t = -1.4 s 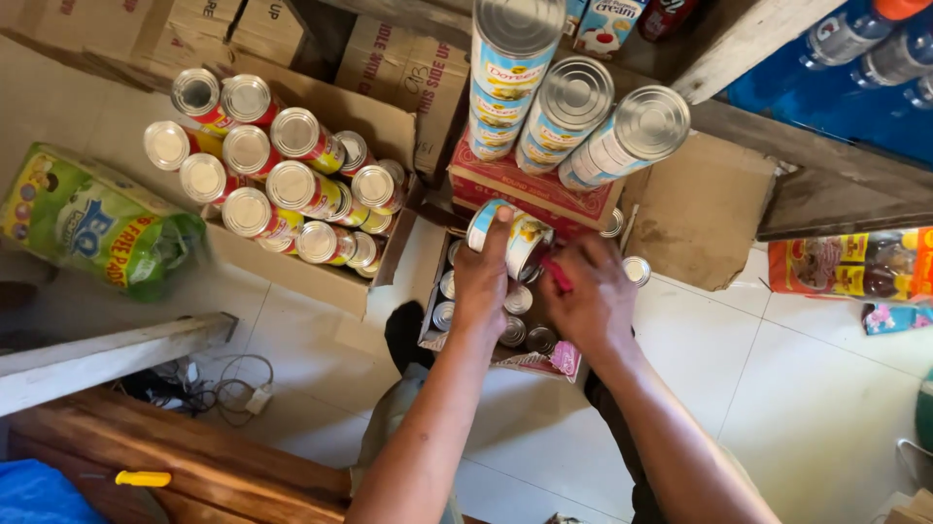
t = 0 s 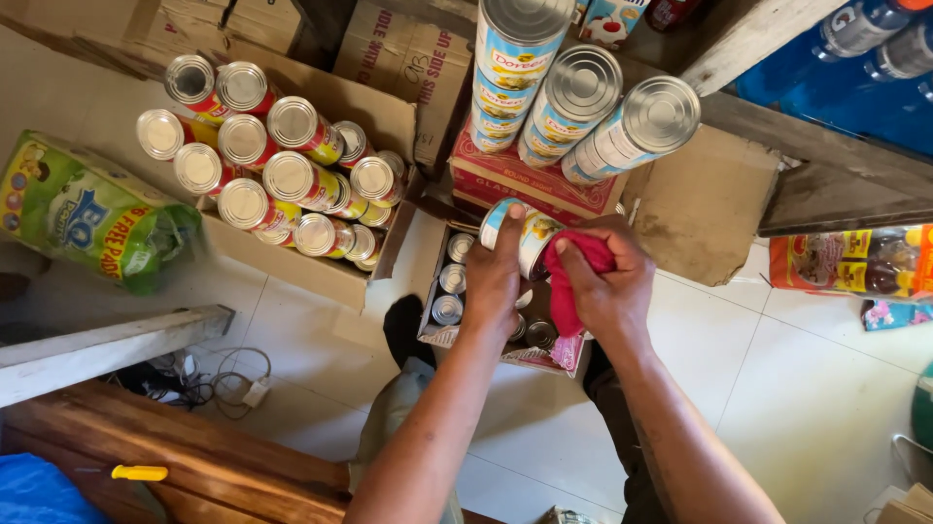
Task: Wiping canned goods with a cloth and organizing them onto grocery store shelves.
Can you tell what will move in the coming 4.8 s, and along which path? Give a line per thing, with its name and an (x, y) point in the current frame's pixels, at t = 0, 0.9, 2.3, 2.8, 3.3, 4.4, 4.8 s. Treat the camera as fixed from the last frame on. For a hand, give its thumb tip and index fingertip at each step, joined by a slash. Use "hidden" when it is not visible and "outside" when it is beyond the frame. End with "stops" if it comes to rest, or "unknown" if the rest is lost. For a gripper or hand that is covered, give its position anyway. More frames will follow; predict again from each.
blue and white Doreen milk can: (520, 237) (505, 230) (512, 241) (517, 240) (518, 236) (464, 243) (460, 260)
red-pink wiping cloth: (574, 277) (566, 275) (563, 267) (574, 261) (575, 260) (548, 273) (529, 286)
left hand: (514, 209)/(528, 220) (471, 202)/(506, 213) (464, 202)/(517, 218) (467, 202)/(525, 217) (468, 201)/(525, 217) (412, 214)/(481, 211) (400, 230)/(468, 221)
right hand: (563, 243)/(570, 237) (546, 257)/(558, 233) unknown

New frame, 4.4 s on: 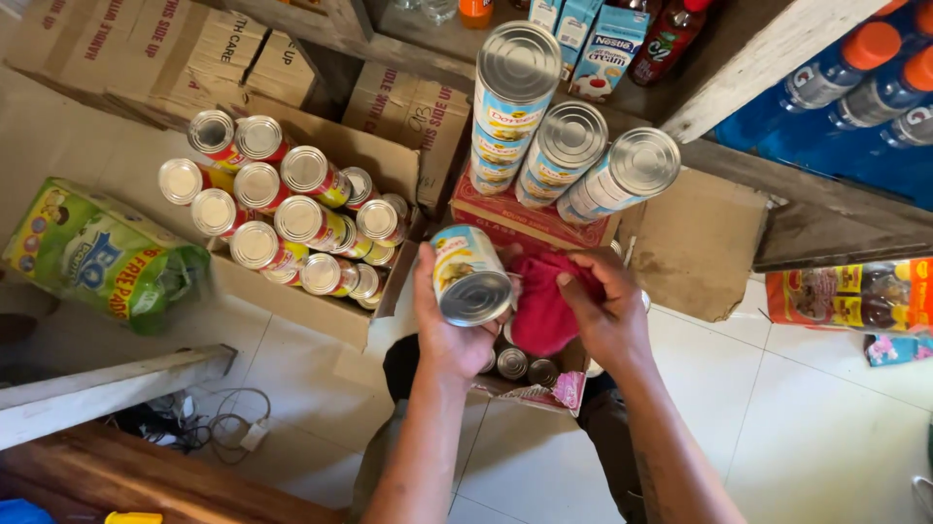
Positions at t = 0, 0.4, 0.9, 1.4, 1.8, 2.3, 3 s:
blue and white Doreen milk can: (469, 275) (465, 290) (463, 298) (469, 304) (486, 303) (462, 289) (468, 279)
red-pink wiping cloth: (548, 304) (530, 317) (523, 335) (524, 335) (538, 332) (527, 334) (516, 323)
left hand: (422, 248)/(485, 246) (410, 262)/(473, 254) (420, 273)/(469, 264) (430, 280)/(483, 267) (452, 281)/(502, 273) (416, 261)/(479, 258) (421, 259)/(468, 252)
right hand: (562, 278)/(570, 261) (538, 290)/(542, 277) (524, 303)/(523, 296) (526, 309)/(518, 269) (542, 283)/(541, 271) (515, 315)/(517, 301) (509, 303)/(512, 288)

